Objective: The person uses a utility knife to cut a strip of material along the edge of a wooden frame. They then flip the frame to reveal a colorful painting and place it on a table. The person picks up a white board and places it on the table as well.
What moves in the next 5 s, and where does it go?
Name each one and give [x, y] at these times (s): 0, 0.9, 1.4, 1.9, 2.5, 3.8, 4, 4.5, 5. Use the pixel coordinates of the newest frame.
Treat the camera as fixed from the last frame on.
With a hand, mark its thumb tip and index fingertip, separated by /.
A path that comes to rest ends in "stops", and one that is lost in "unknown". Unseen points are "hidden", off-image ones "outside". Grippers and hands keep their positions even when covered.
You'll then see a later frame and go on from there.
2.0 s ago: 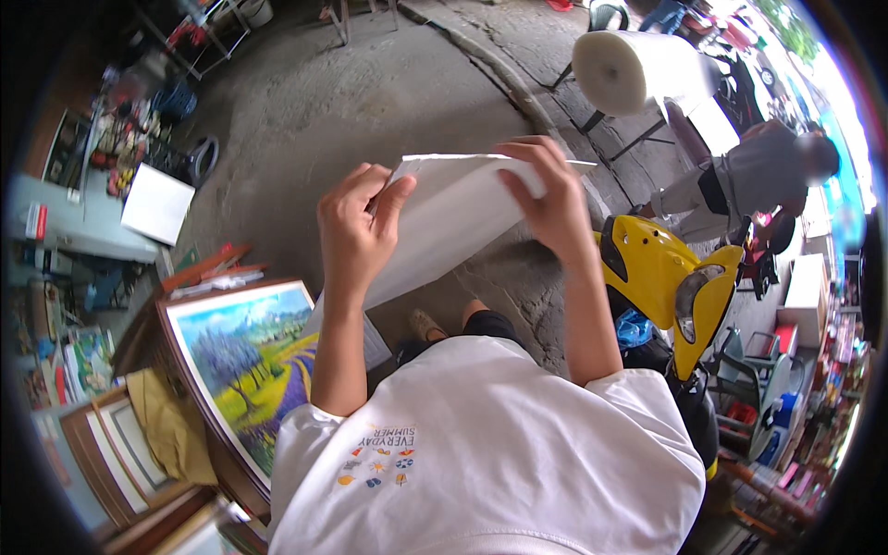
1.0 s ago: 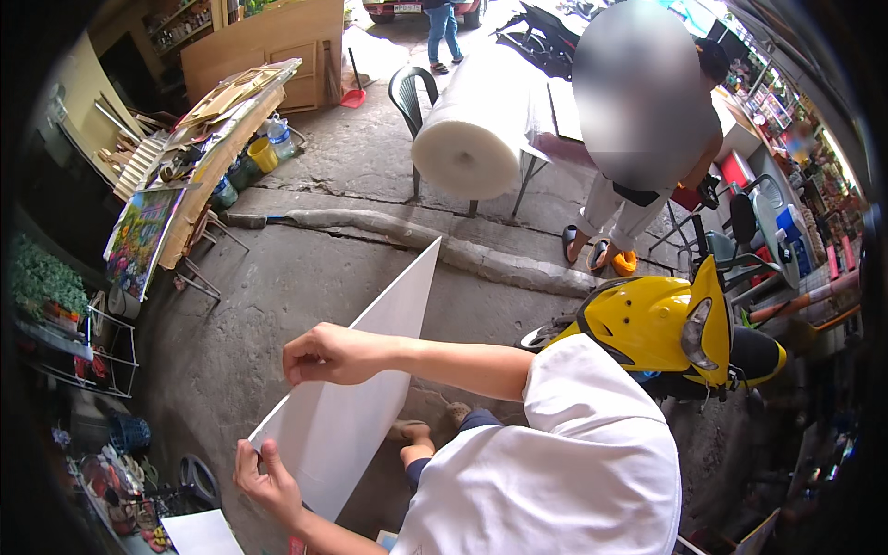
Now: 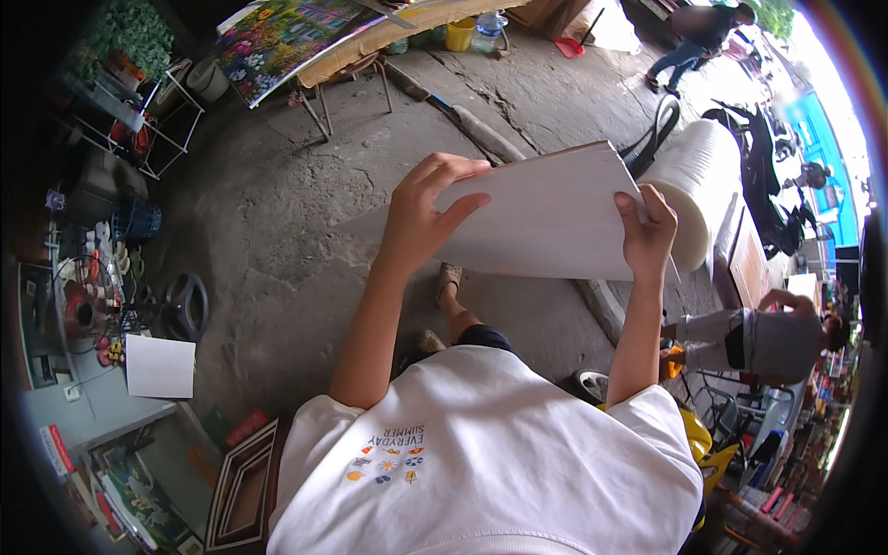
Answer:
large white board: [534, 225] [433, 68] [419, 39] [432, 40] [470, 42] [438, 24] [445, 12] [553, 59] [535, 101]
left hand: [490, 198]/[484, 168] [371, 54]/[364, 55] [372, 22]/[370, 18] [375, 18]/[371, 18] [321, 194]/[316, 205] outside/[259, 10] outside [519, 10]/[491, 2] [517, 64]/[503, 54]
right hand: [613, 194]/[627, 196] [478, 42]/[491, 40] [480, 12]/[494, 14] [486, 15]/[503, 18] outside [624, 130]/[609, 128] [589, 156]/[569, 156] [642, 132]/[655, 138] [528, 76]/[547, 68]

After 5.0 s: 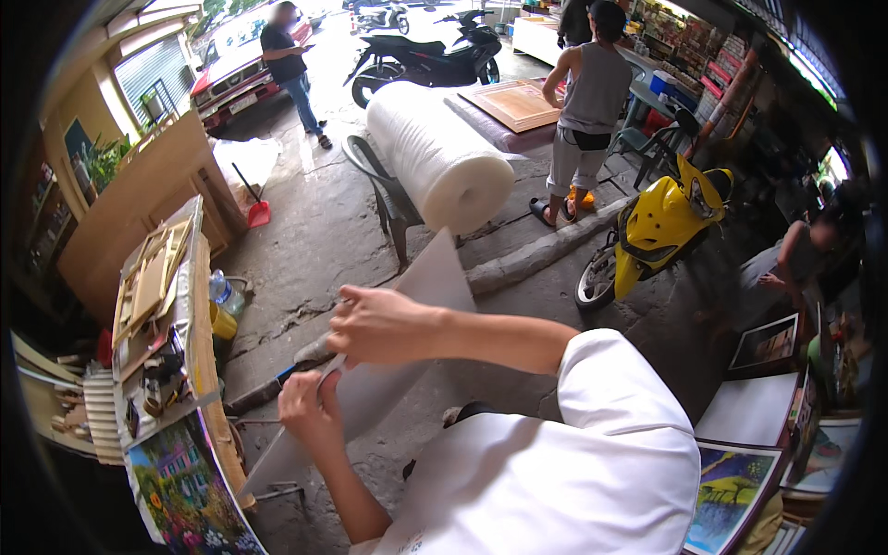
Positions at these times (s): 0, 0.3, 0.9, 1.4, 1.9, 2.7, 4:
large white board: [382, 368] [383, 381] [362, 390] [419, 371] [454, 373] [384, 243] [330, 374]
left hand: [337, 371]/[320, 379] [379, 371]/[353, 364] [313, 374]/[303, 366] [322, 359]/[317, 361] [358, 389]/[351, 385] [392, 395]/[417, 401] [302, 433]/[318, 429]
right hand: [353, 366]/[346, 341] [389, 344]/[406, 329] [406, 340]/[426, 328] [422, 355]/[446, 346] [459, 343]/[475, 342] [501, 293]/[507, 311] [437, 364]/[432, 362]

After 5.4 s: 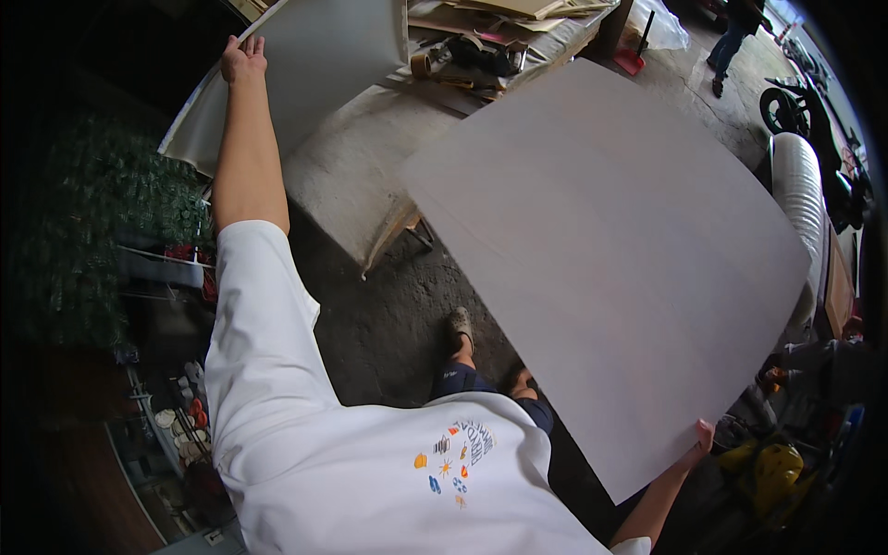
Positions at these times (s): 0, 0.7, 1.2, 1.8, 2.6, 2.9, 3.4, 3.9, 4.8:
large white board: [624, 264] [410, 188] [448, 238] [448, 238] [447, 236] hidden hidden hidden hidden
colorful painting of a pink house and flowers: [305, 76] [236, 131] [349, 172] [354, 184] [361, 177] stops
left hand: [231, 37]/[233, 36] [262, 108]/[269, 97] [404, 233]/[408, 230] [390, 295]/[398, 294] [381, 334]/[389, 337] [379, 338]/[388, 342] [384, 350]/[389, 351] [378, 339]/[382, 333] [332, 305]/[341, 311]
right hand: [701, 425]/[695, 417] [456, 275]/[453, 267] [512, 241]/[508, 249] [499, 155]/[499, 163] [510, 150]/[514, 156] [512, 153]/[516, 160] [515, 146]/[516, 152] [513, 143]/[509, 146] [497, 140]/[495, 147]

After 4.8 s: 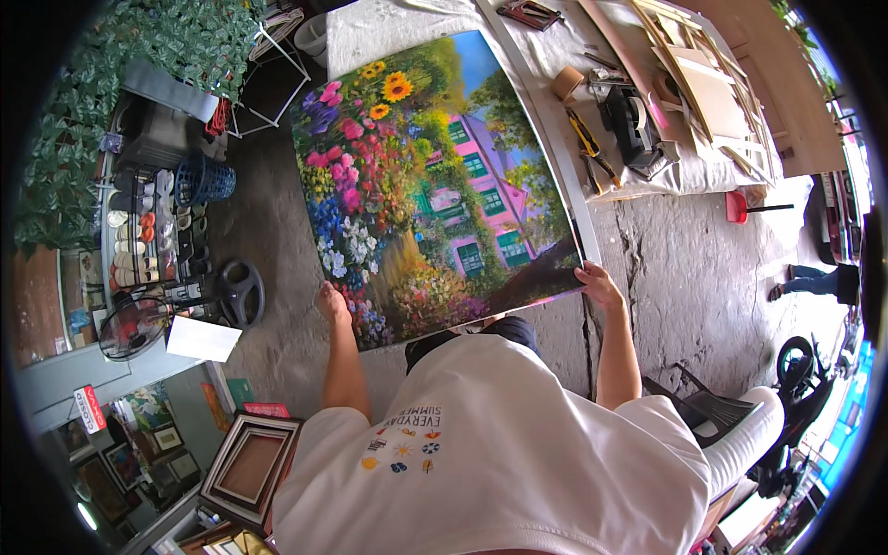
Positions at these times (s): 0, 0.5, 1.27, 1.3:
colorful painting of a pink house and flowers: [430, 197] [480, 194] [555, 282] [542, 289]
left hand: [323, 278]/[329, 283] [333, 267]/[351, 264] [386, 186]/[376, 163] [374, 171]/[371, 144]
right hand: [577, 268]/[569, 264] [644, 292]/[641, 257] [563, 445]/[602, 404] [536, 458]/[579, 413]

